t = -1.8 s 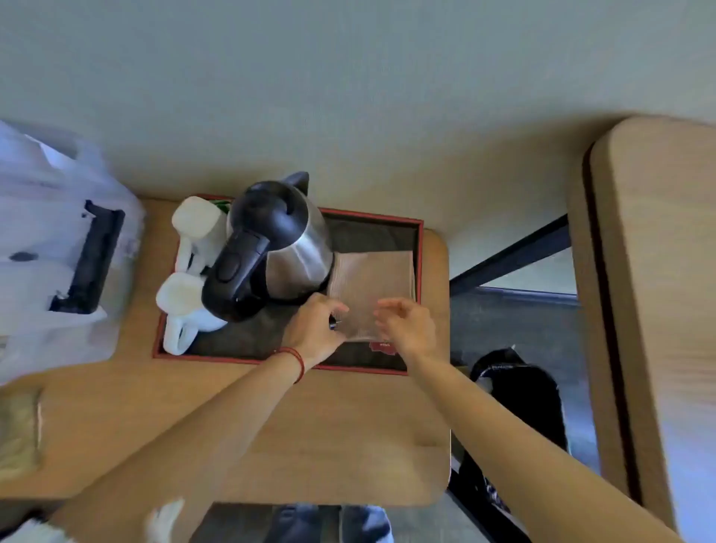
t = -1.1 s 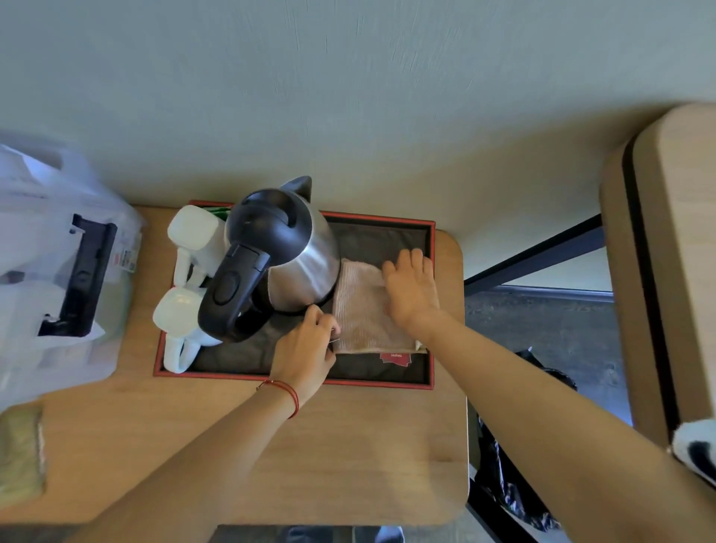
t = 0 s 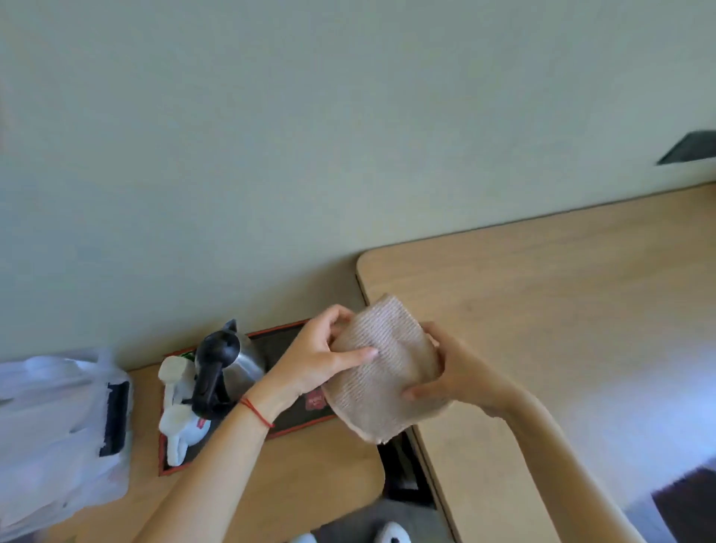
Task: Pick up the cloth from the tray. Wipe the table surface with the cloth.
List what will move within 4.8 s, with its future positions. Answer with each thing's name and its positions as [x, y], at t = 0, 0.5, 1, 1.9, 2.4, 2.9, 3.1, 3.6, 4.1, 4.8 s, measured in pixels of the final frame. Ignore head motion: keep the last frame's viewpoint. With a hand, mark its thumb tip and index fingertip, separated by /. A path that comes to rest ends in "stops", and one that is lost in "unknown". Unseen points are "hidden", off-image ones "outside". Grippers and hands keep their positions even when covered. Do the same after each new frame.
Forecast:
beige ribbed cloth: [384, 369] [697, 404] outside outside outside outside outside outside outside outside
left hand: [377, 350]/[367, 329] [669, 403]/[662, 354] outside outside/[702, 332] [713, 347]/[685, 334] outside/[687, 333] [715, 348]/[685, 336] [715, 347]/[688, 335] outside/[695, 339] outside
right hand: [403, 399]/[399, 330] [713, 436]/[706, 382] outside outside outside outside outside outside outside outside

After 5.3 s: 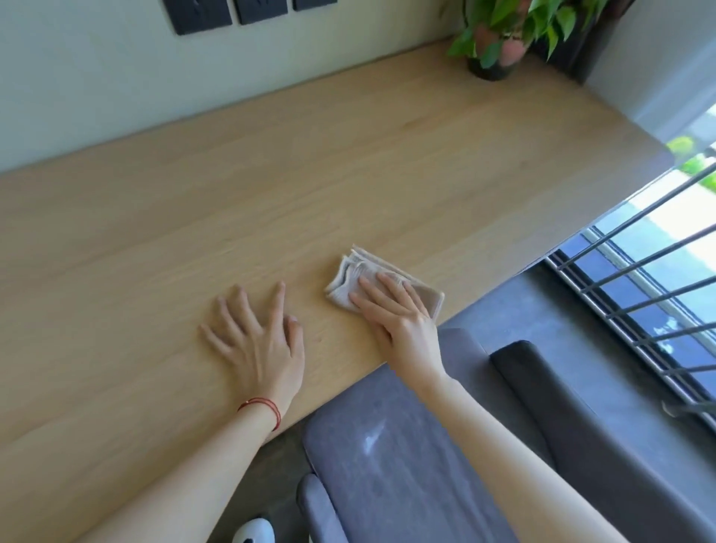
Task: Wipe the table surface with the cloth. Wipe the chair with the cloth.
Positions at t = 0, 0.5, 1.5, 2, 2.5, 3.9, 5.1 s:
beige ribbed cloth: [377, 284] [385, 273] [522, 187] [355, 250] [330, 208] [187, 313] [310, 390]
left hand: [289, 319]/[279, 291] [288, 320]/[280, 289] [284, 321]/[275, 290] [287, 320]/[279, 291] [290, 318]/[280, 291] [158, 381]/[139, 334] [236, 428]/[261, 414]
right hand: [373, 311]/[354, 296] [374, 299]/[362, 279] [522, 204]/[510, 184] [361, 276]/[339, 260] [326, 229]/[307, 209] [186, 350]/[168, 331] [345, 417]/[320, 398]

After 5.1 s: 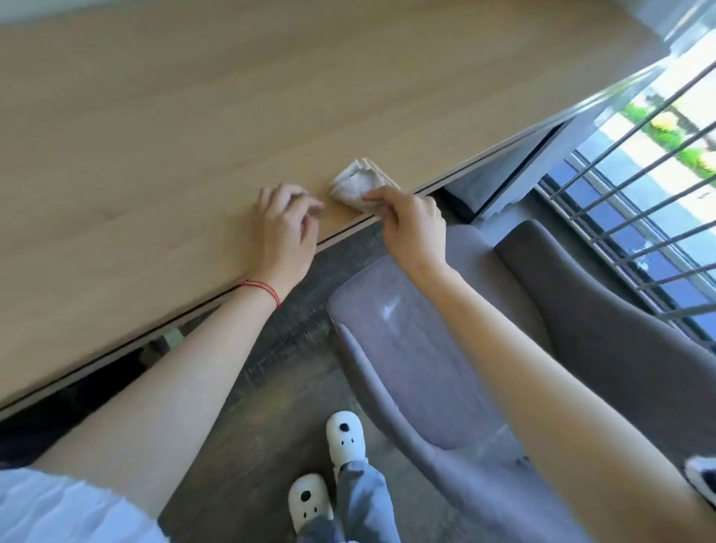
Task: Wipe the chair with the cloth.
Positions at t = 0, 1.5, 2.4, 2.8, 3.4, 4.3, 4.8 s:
beige ribbed cloth: [362, 187] [401, 321] [394, 327] [388, 327] [416, 349] outside outside
left hand: [301, 214]/[318, 211] [358, 339]/[335, 327] [358, 338]/[334, 327] [357, 339]/[333, 327] [367, 348]/[338, 333] outside/[670, 542] outside/[662, 540]
right hand: [392, 209]/[370, 196] [401, 329]/[383, 315] [396, 331]/[376, 317] [393, 334]/[380, 323] [418, 321]/[413, 319] outside outside

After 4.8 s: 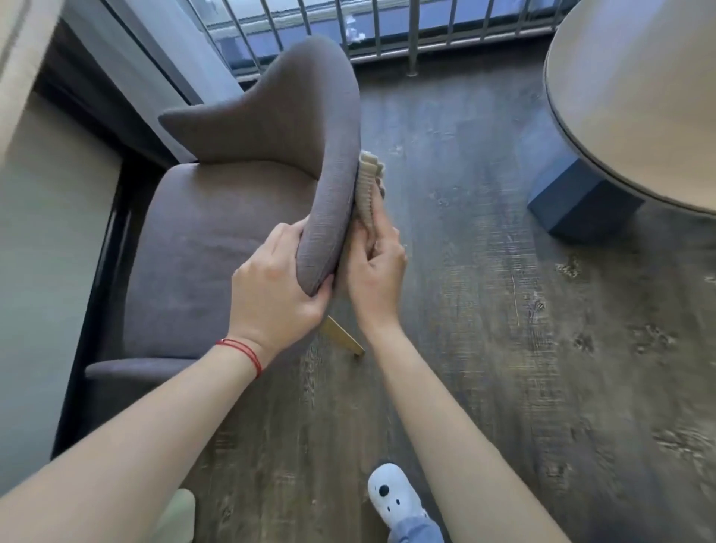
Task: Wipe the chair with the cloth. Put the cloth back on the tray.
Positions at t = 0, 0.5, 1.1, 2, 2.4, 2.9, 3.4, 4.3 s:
beige ribbed cloth: [368, 193] [371, 233] [373, 139] [364, 176] [363, 226] [370, 164] [374, 161] hidden
right hand: [356, 228]/[369, 186] [368, 239]/[383, 204] [368, 177]/[379, 137] [364, 216]/[375, 166] [371, 221]/[376, 189] [372, 174]/[374, 146] [372, 175]/[378, 143] unknown

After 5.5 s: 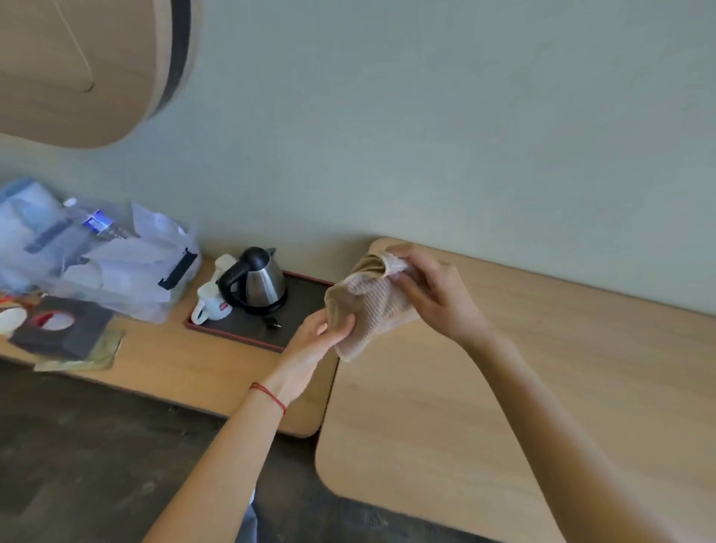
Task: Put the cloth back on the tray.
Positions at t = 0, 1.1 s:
beige ribbed cloth: [369, 302] [303, 306]
left hand: [358, 316]/[362, 303] [287, 304]/[293, 289]
right hand: [393, 270]/[382, 258] [316, 314]/[320, 297]

